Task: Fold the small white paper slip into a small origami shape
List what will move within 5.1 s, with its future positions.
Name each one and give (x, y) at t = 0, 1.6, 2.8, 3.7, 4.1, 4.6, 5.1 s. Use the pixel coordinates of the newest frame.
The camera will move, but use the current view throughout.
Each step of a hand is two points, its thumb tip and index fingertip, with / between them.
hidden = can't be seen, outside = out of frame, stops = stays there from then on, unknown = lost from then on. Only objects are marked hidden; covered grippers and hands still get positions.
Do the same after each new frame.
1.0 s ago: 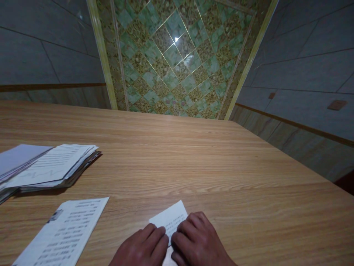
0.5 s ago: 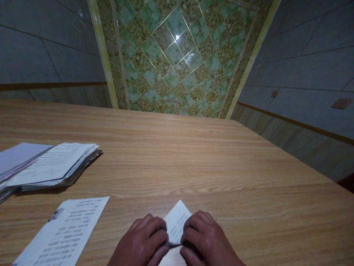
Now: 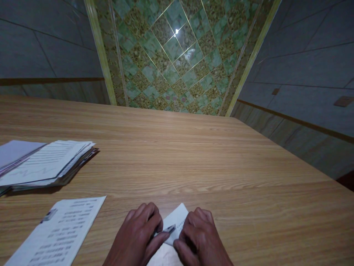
right hand: (179, 242)/(181, 245) (185, 261)/(170, 245) (180, 239)/(177, 243) (187, 227)/(189, 231) (187, 225)/(189, 225) (190, 221)/(188, 219) (196, 229)/(188, 216)

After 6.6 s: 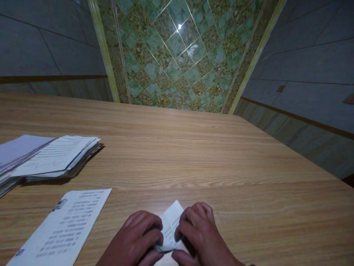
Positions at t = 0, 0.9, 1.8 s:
left hand: (165, 249)/(160, 250) (158, 233)/(153, 237) (164, 239)/(167, 237)
right hand: (173, 252)/(175, 241) (177, 243)/(173, 234) (174, 250)/(175, 239)

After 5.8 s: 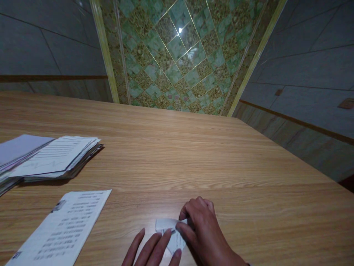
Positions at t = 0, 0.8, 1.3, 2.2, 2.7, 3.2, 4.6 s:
small white printed paper slip: (173, 233) (173, 233) (175, 232) (180, 231) (177, 231) (176, 231) (177, 221)
right hand: (181, 226)/(181, 224) (181, 220)/(178, 225) (183, 228)/(183, 228) (185, 230)/(183, 238) (188, 231)/(180, 237) (192, 234)/(186, 240) (183, 227)/(185, 235)

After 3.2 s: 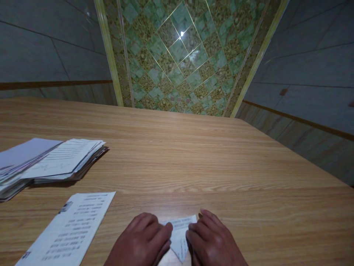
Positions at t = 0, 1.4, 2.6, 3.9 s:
small white printed paper slip: (179, 235) (180, 225) (180, 225) (177, 227)
left hand: (168, 235)/(170, 237) (168, 236)/(171, 238) (166, 227)/(168, 226) unknown
right hand: (196, 238)/(189, 244) (186, 231)/(189, 239) (192, 222)/(195, 224) (185, 229)/(184, 227)

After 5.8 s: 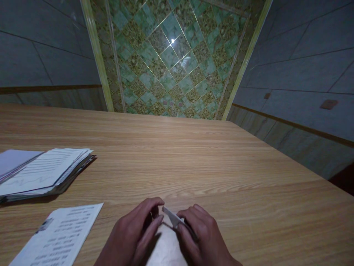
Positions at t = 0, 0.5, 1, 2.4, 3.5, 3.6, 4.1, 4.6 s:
small white printed paper slip: (175, 220) (171, 226) (173, 229) (168, 242) (170, 241) (170, 242) (169, 237) (172, 244)
left hand: (162, 217)/(167, 211) (176, 228)/(173, 235) (172, 235)/(175, 225) (165, 236)/(169, 234) (172, 228)/(178, 225) (172, 228)/(178, 225) (168, 226)/(170, 235) (173, 231)/(174, 242)
right hand: (181, 226)/(175, 231) (170, 245)/(166, 227) (179, 234)/(171, 220) (174, 238)/(165, 231) (178, 231)/(176, 215) (177, 232)/(176, 215) (173, 230)/(172, 227) (177, 223)/(178, 237)

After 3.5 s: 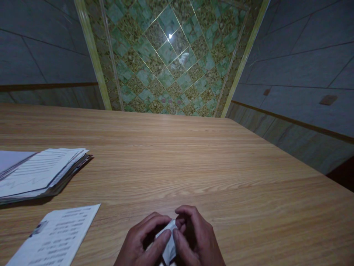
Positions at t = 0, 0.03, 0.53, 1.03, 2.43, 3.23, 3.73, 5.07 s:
small white printed paper slip: (170, 242) (169, 242) (168, 238) (171, 244) (172, 223) (172, 220) (171, 224) (178, 231)
left hand: (172, 228)/(178, 225) (172, 228)/(178, 225) (167, 226)/(169, 235) (172, 231)/(174, 242) (173, 226)/(170, 228) (169, 226)/(165, 219) (164, 229)/(167, 232) unknown
right hand: (177, 231)/(175, 214) (176, 232)/(175, 215) (173, 231)/(171, 227) (176, 223)/(178, 237) (172, 237)/(172, 238) (174, 228)/(180, 206) (181, 228)/(179, 210) (177, 218)/(179, 222)

